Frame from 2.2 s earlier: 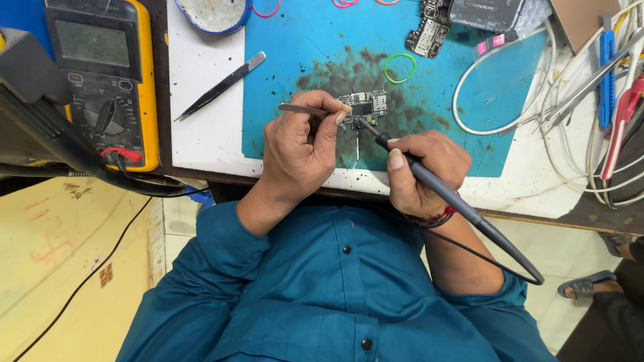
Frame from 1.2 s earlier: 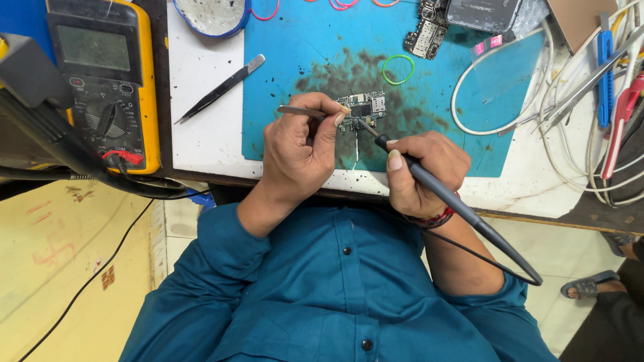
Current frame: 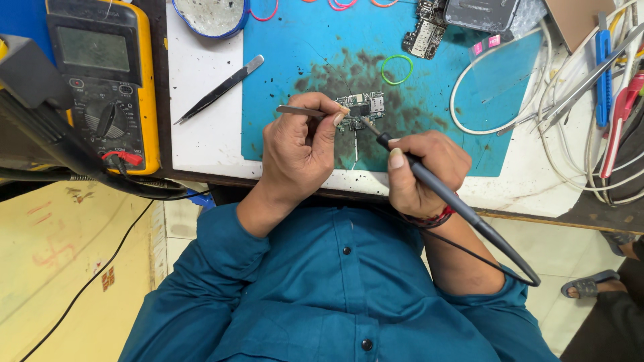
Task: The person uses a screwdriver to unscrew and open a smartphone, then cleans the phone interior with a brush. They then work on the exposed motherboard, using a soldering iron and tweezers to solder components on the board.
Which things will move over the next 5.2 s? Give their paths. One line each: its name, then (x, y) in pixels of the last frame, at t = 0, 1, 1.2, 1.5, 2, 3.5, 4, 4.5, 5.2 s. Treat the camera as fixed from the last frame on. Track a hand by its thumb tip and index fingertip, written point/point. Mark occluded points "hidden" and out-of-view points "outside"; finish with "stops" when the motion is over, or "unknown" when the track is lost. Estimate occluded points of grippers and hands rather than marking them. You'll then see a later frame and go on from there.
grey soldering iron: (443, 189) (401, 144) (417, 155) (439, 188) (434, 187) (433, 187) (436, 190) (430, 188) (430, 188)
right hand: (399, 147)/(401, 144) (364, 135)/(408, 98) (389, 130)/(414, 109) (394, 144)/(398, 137) (386, 142)/(390, 137) stops

